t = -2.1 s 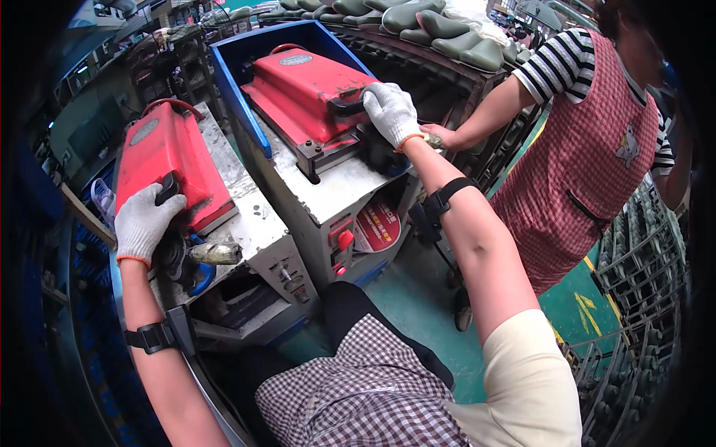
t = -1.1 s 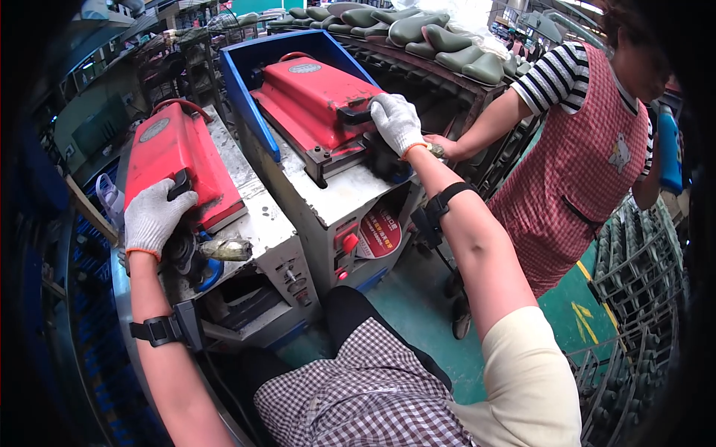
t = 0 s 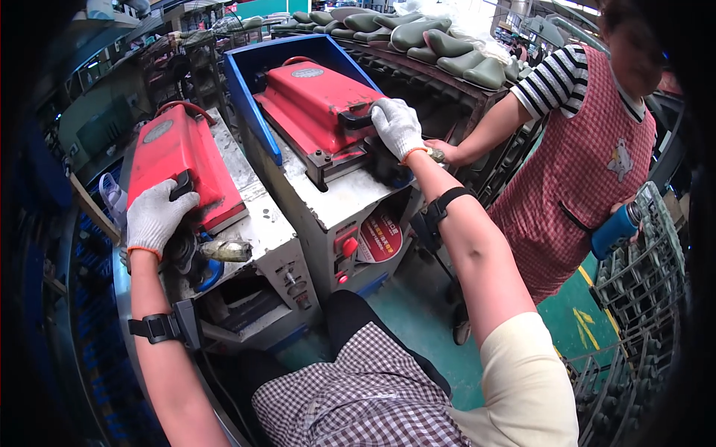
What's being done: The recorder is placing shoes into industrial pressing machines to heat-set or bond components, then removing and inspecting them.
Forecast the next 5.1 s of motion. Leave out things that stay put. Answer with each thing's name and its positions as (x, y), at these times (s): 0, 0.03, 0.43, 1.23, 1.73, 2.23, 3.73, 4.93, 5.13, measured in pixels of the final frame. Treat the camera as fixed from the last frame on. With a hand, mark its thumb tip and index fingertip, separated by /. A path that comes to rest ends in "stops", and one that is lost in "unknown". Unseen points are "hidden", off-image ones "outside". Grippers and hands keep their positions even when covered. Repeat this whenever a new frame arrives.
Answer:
red press lid with black handle: (179, 168) (179, 167) (181, 169) (180, 168) (182, 169) (181, 162) (124, 125) (128, 140) (128, 140)
tape-wrapped locking lever: (225, 251) (225, 251) (225, 251) (217, 247) (195, 268) (176, 287) (173, 301) stops
black leather shoe on green last: hidden hidden hidden hidden hidden hidden (219, 207) (291, 302) (300, 301)
left hand: (194, 197)/(178, 196) (194, 196)/(178, 196) (193, 190)/(178, 197) (190, 192)/(179, 201) (189, 195)/(178, 202) (178, 187)/(172, 175) (123, 177)/(89, 141) (284, 340)/(259, 290) (305, 345)/(262, 284)
right hand: (374, 109)/(375, 110) (374, 109)/(375, 110) (374, 110)/(375, 110) (205, 248)/(189, 235) (198, 284)/(192, 280) (189, 319)/(174, 308) (272, 190)/(251, 177) (332, 320)/(315, 302) (335, 302)/(321, 292)

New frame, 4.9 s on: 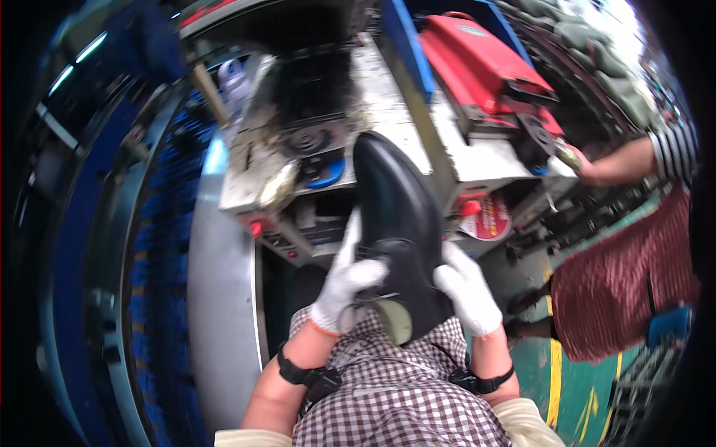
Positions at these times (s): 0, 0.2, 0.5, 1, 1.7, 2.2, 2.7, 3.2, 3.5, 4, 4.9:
black leather shoe on green last: (399, 235) (407, 238) (400, 254) (411, 263) (466, 236) (453, 243) (459, 242) (467, 276) (475, 283) (473, 277) (446, 265)
left hand: (381, 267)/(369, 210) (396, 282)/(377, 205) (372, 266)/(375, 225) (361, 268)/(384, 230) (442, 277)/(430, 217) (445, 278)/(430, 223) (424, 257)/(428, 211) (423, 239)/(432, 225) (432, 241)/(439, 229) (430, 238)/(433, 218) (413, 230)/(417, 203)
right hand: (431, 269)/(419, 246) (438, 254)/(427, 239) (437, 244)/(428, 231) (439, 254)/(439, 257) (491, 255)/(443, 245) (472, 282)/(431, 258) (488, 259)/(435, 259) (464, 300)/(456, 295) (467, 305)/(451, 303) (480, 289)/(441, 304) (465, 279)/(424, 286)

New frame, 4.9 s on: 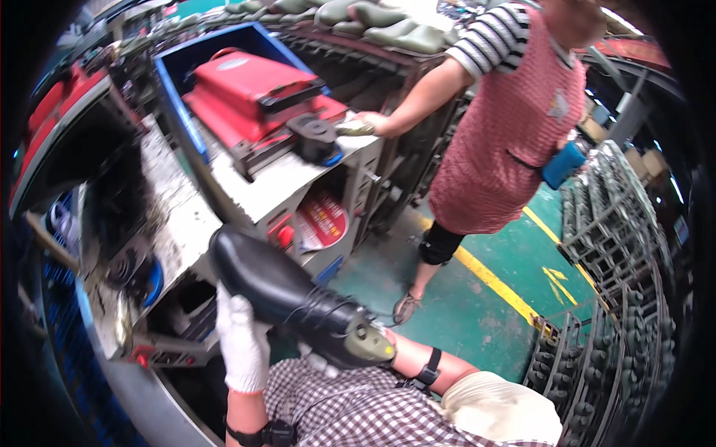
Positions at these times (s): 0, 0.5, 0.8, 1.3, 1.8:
black leather shoe on green last: (293, 299) (273, 309) (274, 310) (270, 310) (237, 278)
left hand: (234, 295)/(235, 263) (205, 311)/(204, 278) (206, 310)/(208, 278) (196, 311)/(202, 280) (245, 323)/(248, 330)
right hand: (325, 297)/(292, 326) (310, 307)/(287, 326) (311, 306)/(285, 321) (318, 304)/(287, 316) (277, 290)/(257, 261)

